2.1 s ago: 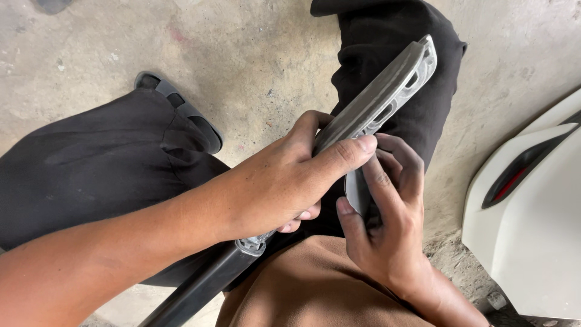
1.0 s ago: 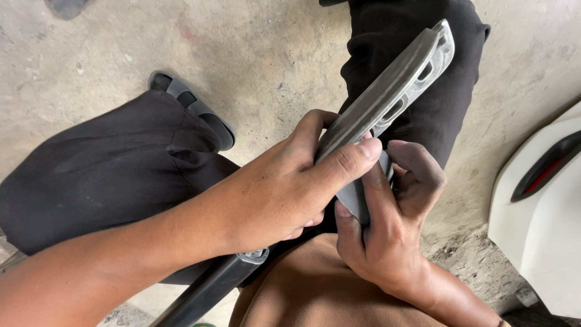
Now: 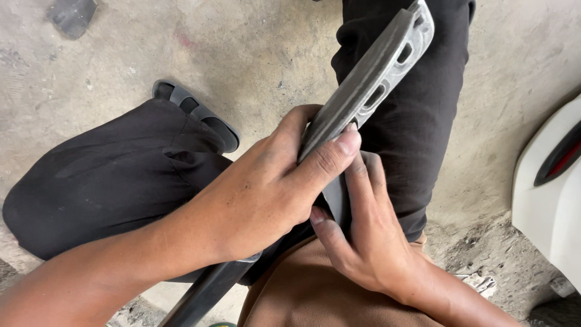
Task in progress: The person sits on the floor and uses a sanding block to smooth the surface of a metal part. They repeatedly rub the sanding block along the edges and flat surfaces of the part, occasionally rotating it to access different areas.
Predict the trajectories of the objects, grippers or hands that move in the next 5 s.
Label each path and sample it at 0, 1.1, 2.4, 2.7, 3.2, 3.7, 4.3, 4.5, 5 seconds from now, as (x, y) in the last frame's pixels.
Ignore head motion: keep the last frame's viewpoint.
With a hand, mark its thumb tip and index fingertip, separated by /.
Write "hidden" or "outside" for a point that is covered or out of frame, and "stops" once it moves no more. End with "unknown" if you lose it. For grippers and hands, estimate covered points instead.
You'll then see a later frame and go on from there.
dark grey sandpaper sheet: (335, 198) (341, 195) (344, 194) (342, 206) (343, 206) (352, 198) (344, 202) stops
left hand: (347, 139)/(336, 149) (345, 137)/(333, 149) (346, 131)/(334, 145) (356, 145)/(334, 154) (357, 145)/(333, 153) (356, 143)/(335, 148) (347, 144)/(334, 145) stops
right hand: (322, 213)/(342, 143) (333, 208)/(339, 147) (334, 206)/(343, 143) (336, 209)/(338, 154) (335, 211)/(343, 153) (342, 203)/(346, 148) (335, 208)/(343, 147) (340, 209)/(342, 146) (340, 205)/(340, 143)

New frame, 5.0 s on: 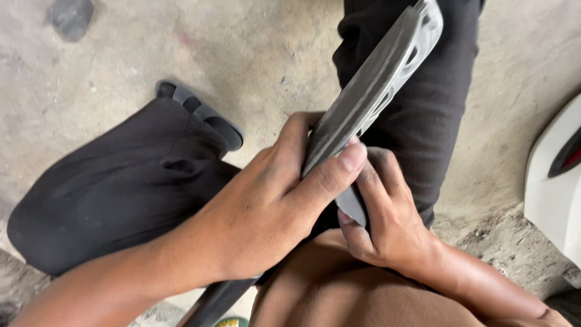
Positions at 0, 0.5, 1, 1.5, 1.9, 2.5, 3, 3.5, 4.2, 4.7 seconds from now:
long grey and black metal part: (338, 125) (329, 125) (336, 126) (342, 133) (341, 114) (343, 111) (348, 99) (362, 97) (365, 103) (368, 105)
dark grey sandpaper sheet: (351, 203) (344, 201) (341, 205) (347, 215) (459, 186) (467, 183) (487, 171) (511, 177) (410, 150) (421, 153)
left hand: (350, 148)/(336, 152) (346, 145)/(331, 149) (351, 149)/(336, 150) (361, 163)/(331, 149) (357, 140)/(339, 148) (360, 135)/(340, 146) (369, 119)/(345, 137) (387, 122)/(332, 121) (390, 123)/(343, 146) (393, 133)/(341, 152)
right hand: (345, 205)/(345, 143) (339, 207)/(344, 143) (332, 209)/(341, 149) (335, 217)/(343, 160) (499, 220)/(452, 144) (519, 199)/(450, 139) (553, 189)/(473, 123) (514, 208)/(516, 105) (407, 105)/(421, 113) (410, 105)/(420, 110)

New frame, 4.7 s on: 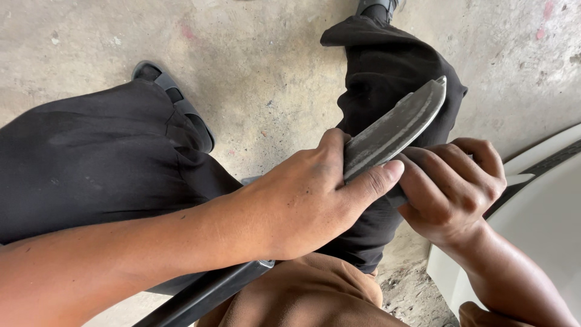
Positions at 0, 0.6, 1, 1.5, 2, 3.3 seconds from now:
long grey and black metal part: (370, 148) (367, 151) (368, 153) (369, 153) (362, 155) (358, 156)
left hand: (393, 174)/(332, 180) (390, 175)/(330, 180) (394, 174)/(333, 179) (393, 175)/(332, 184) (380, 175)/(329, 195) (376, 180)/(325, 195)
right hand: (396, 157)/(401, 163) (381, 158)/(398, 171) (370, 174)/(405, 178) (387, 158)/(404, 170) (363, 184)/(391, 163) (352, 187)/(402, 189)

